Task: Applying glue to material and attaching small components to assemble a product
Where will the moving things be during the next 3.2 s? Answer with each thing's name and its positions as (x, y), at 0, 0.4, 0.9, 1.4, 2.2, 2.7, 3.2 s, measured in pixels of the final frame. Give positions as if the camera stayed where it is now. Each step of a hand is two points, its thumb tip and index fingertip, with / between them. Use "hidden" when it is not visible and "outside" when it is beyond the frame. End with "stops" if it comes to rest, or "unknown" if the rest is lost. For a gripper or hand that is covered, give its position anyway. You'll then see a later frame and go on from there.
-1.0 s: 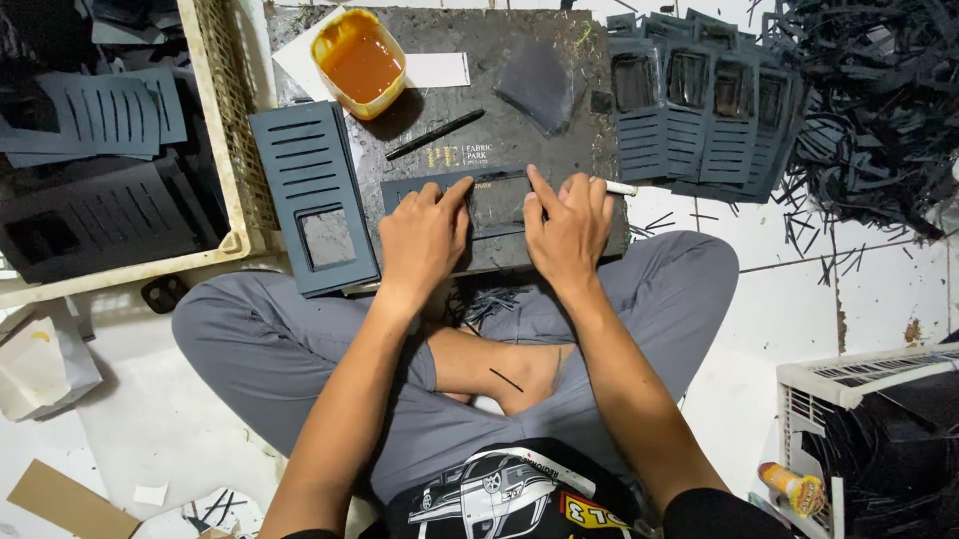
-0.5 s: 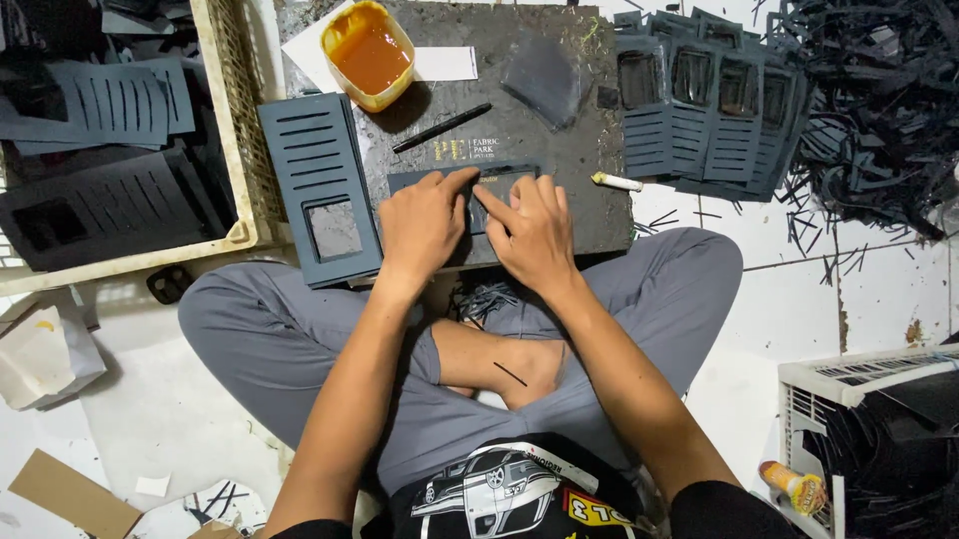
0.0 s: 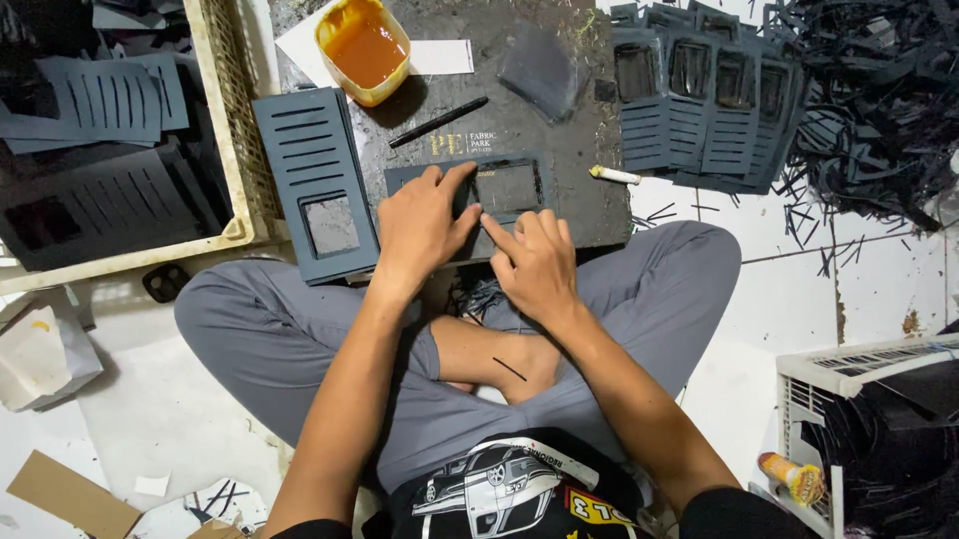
dark slotted wallet panel with clear window: (469, 195) (470, 192) (467, 190) (471, 187) (474, 189) (479, 186) (562, 242)
left hand: (472, 207)/(469, 169) (475, 208)/(468, 164) (517, 150)/(502, 144) (533, 146)/(503, 130) (476, 173)/(468, 144) (474, 173)/(462, 167) (529, 253)/(520, 249)
right hand: (502, 244)/(480, 221) (549, 231)/(539, 211) (556, 192)/(537, 168) (557, 225)/(540, 193) (591, 243)/(576, 232) (583, 242)/(572, 233) (582, 265)/(575, 260)

